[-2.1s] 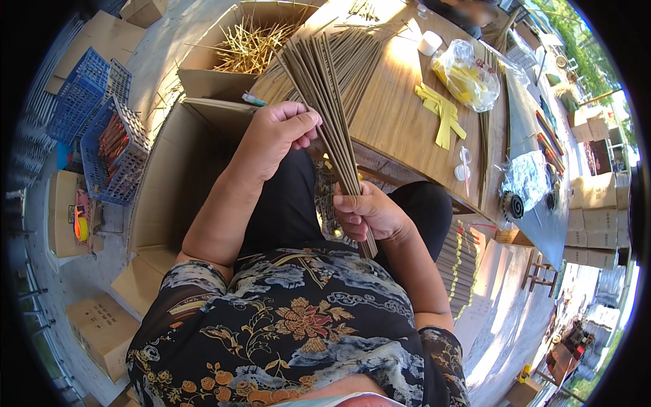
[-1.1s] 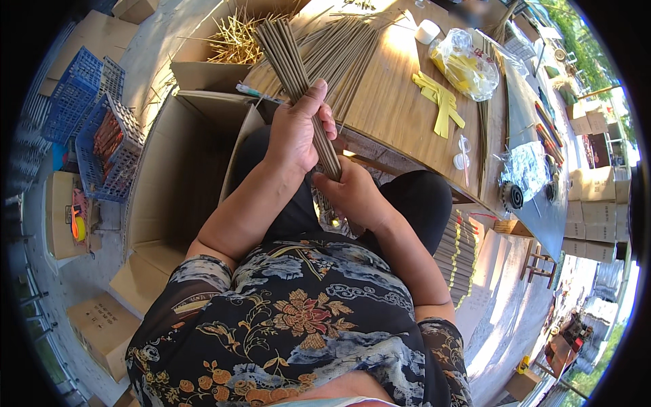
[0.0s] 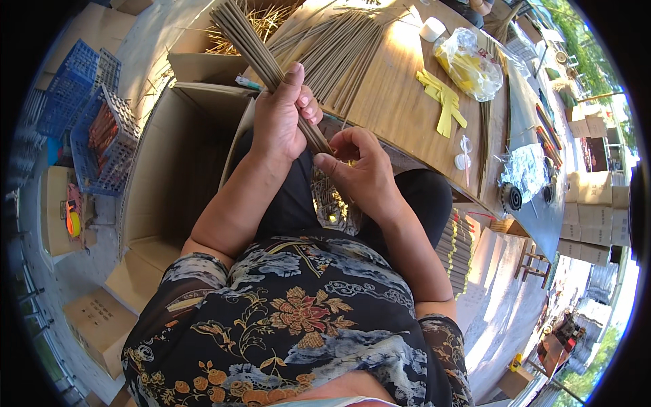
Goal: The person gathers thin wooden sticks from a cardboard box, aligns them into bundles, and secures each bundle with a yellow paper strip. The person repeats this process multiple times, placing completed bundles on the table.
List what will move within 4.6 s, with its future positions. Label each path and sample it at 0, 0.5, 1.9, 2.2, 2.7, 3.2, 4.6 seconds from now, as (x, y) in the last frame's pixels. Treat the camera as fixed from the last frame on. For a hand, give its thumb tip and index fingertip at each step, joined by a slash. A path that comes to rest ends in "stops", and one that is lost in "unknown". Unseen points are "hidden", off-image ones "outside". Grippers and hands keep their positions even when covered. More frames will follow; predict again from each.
bundle of thin wooden sticks: (290, 100) (290, 101) (316, 120) (319, 118) (339, 126) (323, 116) (429, 65)
left hand: (298, 65)/(296, 93) (289, 61)/(292, 86) (295, 35)/(299, 57) (311, 33)/(306, 58) (355, 74)/(353, 87) (342, 62)/(343, 73) (501, 60)/(494, 54)
right hand: (320, 160)/(336, 149) (329, 155)/(339, 154) (326, 177)/(338, 188) (332, 175)/(344, 177) (328, 186)/(334, 185) (325, 177)/(340, 176) (386, 106)/(394, 102)

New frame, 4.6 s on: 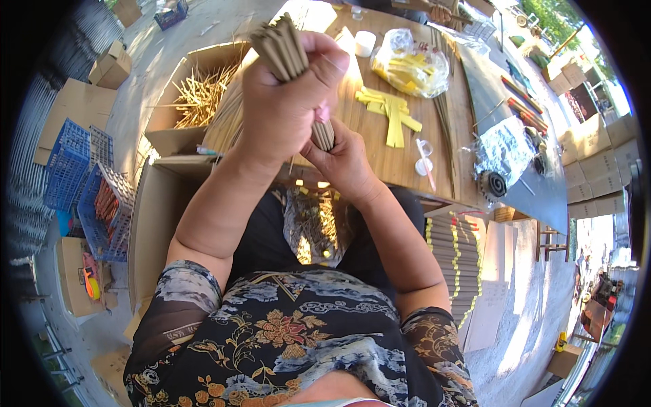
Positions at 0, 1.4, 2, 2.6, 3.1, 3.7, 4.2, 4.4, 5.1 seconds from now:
bundle of thin wooden sticks: (305, 97) (340, 70) (308, 65) (307, 77) (378, 83) (380, 90) (372, 88) (369, 84) (381, 83)
left hand: (338, 58)/(336, 55) (376, 54)/(359, 67) (337, 39)/(327, 59) (344, 49)/(344, 51) (381, 117)/(381, 106) (384, 128)/(383, 107) (375, 120)/(369, 103) (372, 117)/(367, 104) (377, 117)/(373, 108)
right hand: (299, 146)/(310, 138) (317, 112)/(321, 114) (303, 146)/(311, 149) (328, 162)/(332, 157) (331, 85)/(354, 63) (328, 76)/(346, 92) (336, 67)/(345, 87) (334, 67)/(344, 85) (361, 52)/(372, 74)

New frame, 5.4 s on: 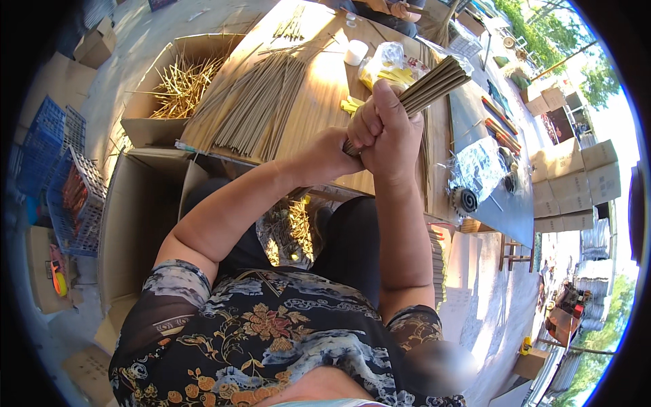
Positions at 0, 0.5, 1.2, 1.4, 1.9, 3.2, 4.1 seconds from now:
bundle of thin wooden sticks: (382, 120) (386, 136) (395, 139) (393, 143) (395, 150) (397, 155) (375, 157)
left hand: (367, 165)/(368, 151) (367, 177)/(368, 164) (367, 171)/(362, 157) (368, 171)/(362, 156) (360, 177)/(355, 164) (363, 195)/(364, 180) (333, 193)/(335, 193)
right hand: (383, 84)/(386, 113) (391, 100)/(390, 126) (407, 105)/(403, 132) (405, 108)/(402, 135) (416, 117)/(404, 147) (414, 122)/(403, 146) (376, 124)/(373, 152)

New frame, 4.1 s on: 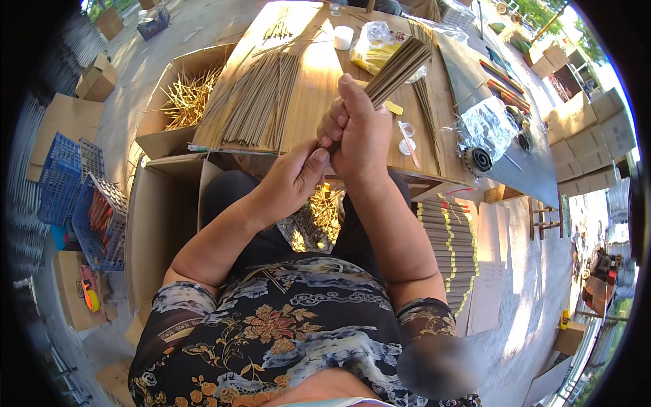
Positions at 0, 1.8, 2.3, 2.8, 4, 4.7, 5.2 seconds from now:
bundle of thin wooden sticks: (356, 112) (291, 100) (289, 99) hidden (297, 98) (303, 100) (285, 101)
yellow paper strip: hidden (356, 112) (356, 112) (356, 112) (356, 112) (355, 112) (316, 126)
left hand: (324, 154)/(330, 157) (279, 106)/(296, 121) (279, 105)/(296, 120) unknown
right hand: (346, 80)/(351, 106) (374, 113)/(376, 115) (363, 117)/(370, 124) (362, 118)/(371, 121) (370, 105)/(376, 111) (357, 110)/(365, 113) (329, 134)/(330, 135)

